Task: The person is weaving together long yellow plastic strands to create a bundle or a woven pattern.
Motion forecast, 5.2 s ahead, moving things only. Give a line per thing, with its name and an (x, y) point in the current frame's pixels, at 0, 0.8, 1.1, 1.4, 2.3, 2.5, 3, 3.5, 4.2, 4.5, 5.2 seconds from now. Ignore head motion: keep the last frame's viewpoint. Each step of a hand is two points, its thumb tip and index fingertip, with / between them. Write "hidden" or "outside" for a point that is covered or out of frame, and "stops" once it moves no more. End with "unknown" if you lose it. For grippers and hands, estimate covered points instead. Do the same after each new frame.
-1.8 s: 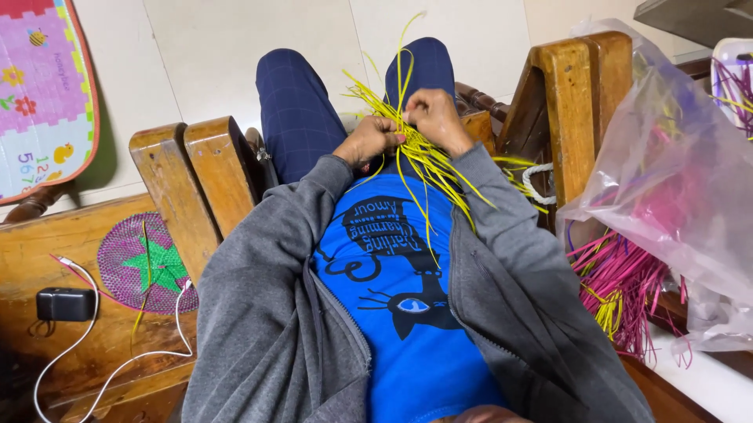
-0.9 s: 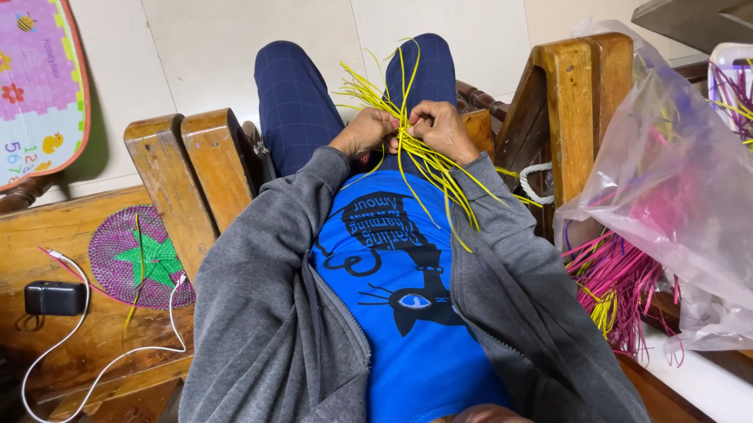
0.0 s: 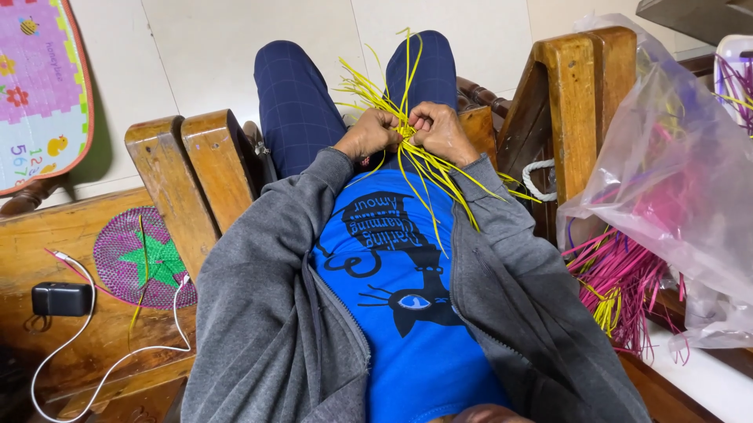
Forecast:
left hand: (401, 138)/(399, 134) (402, 131)/(397, 138) (405, 129)/(396, 140) (403, 129)/(399, 138) (403, 132)/(407, 130) (404, 133)/(406, 131) (405, 130)/(402, 132) (409, 139)/(406, 135) (398, 114)/(396, 118) (398, 112)/(397, 118) (405, 110)/(401, 128)
right hand: (413, 138)/(409, 122) (409, 135)/(405, 123) (407, 138)/(407, 125) (411, 128)/(410, 119) (408, 128)/(408, 118) (406, 124)/(404, 119) (403, 128)/(404, 127) (384, 120)/(385, 127) (414, 163)/(412, 125) (406, 140)/(415, 116) (423, 171)/(426, 112)

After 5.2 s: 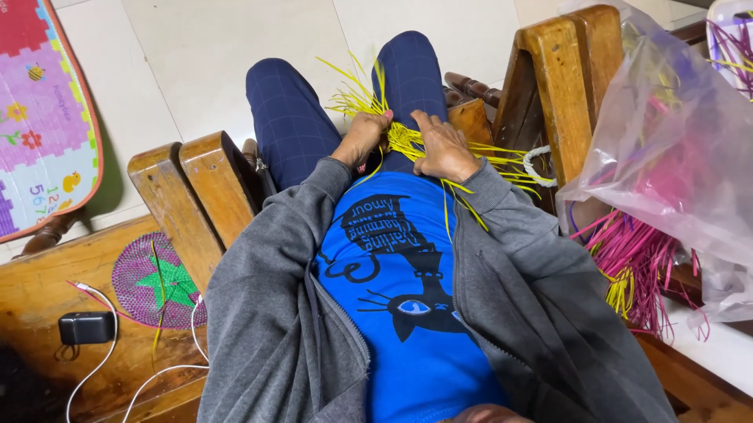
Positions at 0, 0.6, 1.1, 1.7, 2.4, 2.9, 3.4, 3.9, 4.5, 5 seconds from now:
woven bundle of yellow strands: (405, 141) (413, 146) (422, 151) (431, 153) (432, 153) (430, 150) (418, 148) stops
clear plastic bag of pink and yellow strands: (662, 167) (662, 167) (662, 167) (628, 188) (632, 179) (683, 184) (693, 177) (704, 170) (688, 173) (688, 173)
left hand: (395, 113)/(392, 132) (402, 137)/(393, 146) (395, 135)/(374, 140) (399, 135)/(380, 143) (398, 136)/(378, 144) (395, 135)/(377, 143) (386, 131)/(377, 142) stops
right hand: (417, 172)/(413, 114) (463, 182)/(455, 169) (718, 174)/(704, 161) (649, 165)/(688, 172) (673, 166)/(720, 153) outside unknown

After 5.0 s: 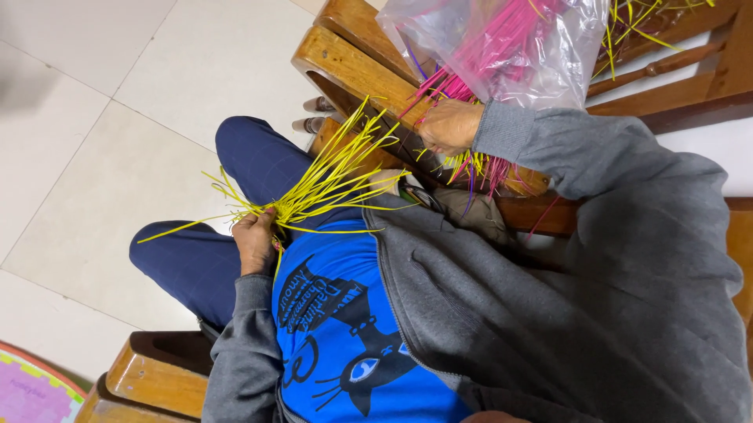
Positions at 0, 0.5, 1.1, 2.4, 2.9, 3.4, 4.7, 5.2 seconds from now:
woven bundle of yellow strands: (300, 200) (298, 210) (276, 225) (190, 300) stops
single long yellow strand: hidden (369, 105) (260, 196) (233, 184) (191, 198) (161, 156) (276, 133) (310, 129)
left hand: (271, 210)/(270, 222) (276, 215)/(276, 224) (250, 207)/(242, 209) (182, 286)/(196, 281) (14, 409)/(42, 406) outside (279, 230)/(293, 235) (276, 240)/(267, 211)
right hand: (444, 147)/(447, 149) (324, 163)/(331, 162) (262, 195)/(253, 191) (285, 95)/(280, 103) (355, 26)/(348, 31) (348, 46)/(336, 46) (270, 58)/(274, 54) (273, 141)/(269, 132)

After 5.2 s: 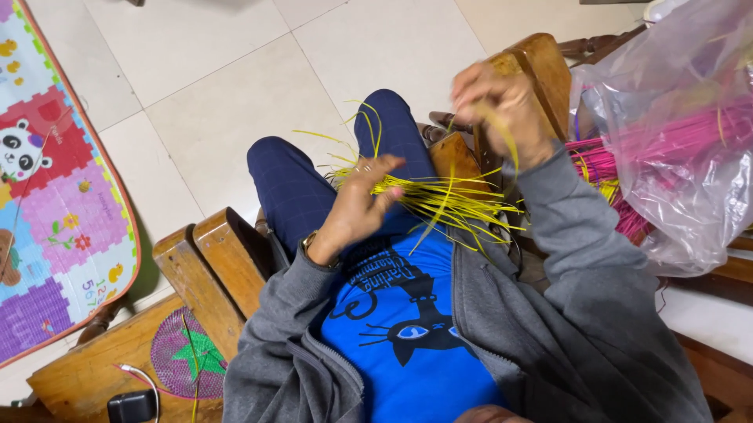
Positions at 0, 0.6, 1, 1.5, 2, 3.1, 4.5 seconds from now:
woven bundle of yellow strands: (414, 192) (414, 192) (414, 192) (414, 192) (387, 182) stops
single long yellow strand: (492, 120) (430, 189) (406, 176) (420, 114) (405, 212) hidden hidden
left hand: (400, 193)/(404, 167) (398, 197)/(403, 198) (401, 177)/(405, 175) (333, 142)/(341, 153) (372, 168)/(373, 167) (390, 178)/(388, 180) (390, 177)/(391, 180)
right hand: (455, 113)/(459, 105) (407, 181)/(396, 177) (413, 178)/(416, 188) (522, 86)/(524, 93) (397, 189)/(398, 184) (400, 172)/(392, 170) (402, 187)/(402, 191)

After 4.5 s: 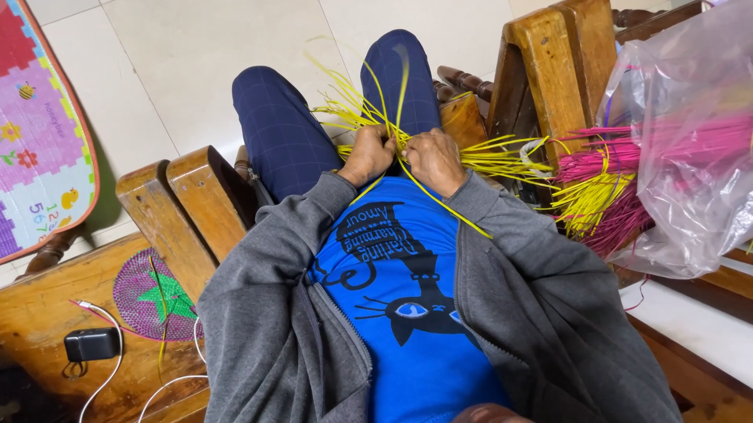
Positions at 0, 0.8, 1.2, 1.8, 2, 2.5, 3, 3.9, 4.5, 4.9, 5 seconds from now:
right hand: (409, 152)/(408, 155) (407, 133)/(403, 140) (399, 133)/(399, 136) (409, 143)/(413, 145) (404, 161)/(408, 165) (405, 145)/(400, 145) (402, 144)/(400, 140) (396, 156)/(391, 142) (395, 149)/(392, 133) (391, 143)/(387, 142) (396, 146)/(388, 151)

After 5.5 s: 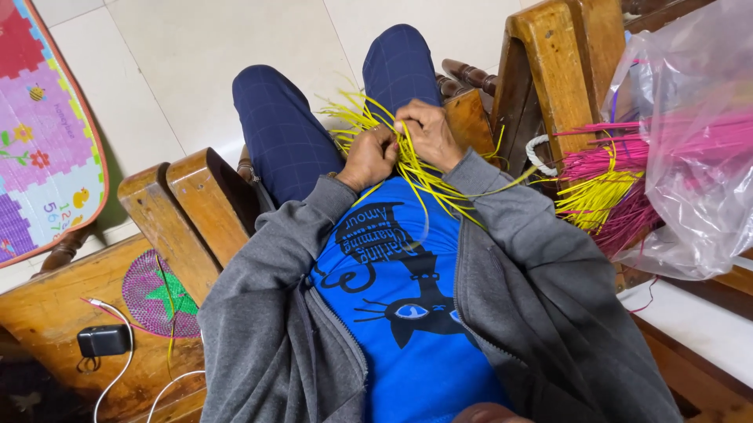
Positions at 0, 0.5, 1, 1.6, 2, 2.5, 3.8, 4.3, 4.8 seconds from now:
right hand: (398, 122)/(395, 126) (404, 152)/(402, 154) (425, 177)/(429, 175) (625, 174)/(621, 178) (582, 192)/(582, 194) (604, 197)/(601, 197) (593, 208)/(603, 211) (591, 205)/(602, 211) (603, 218)/(606, 222)

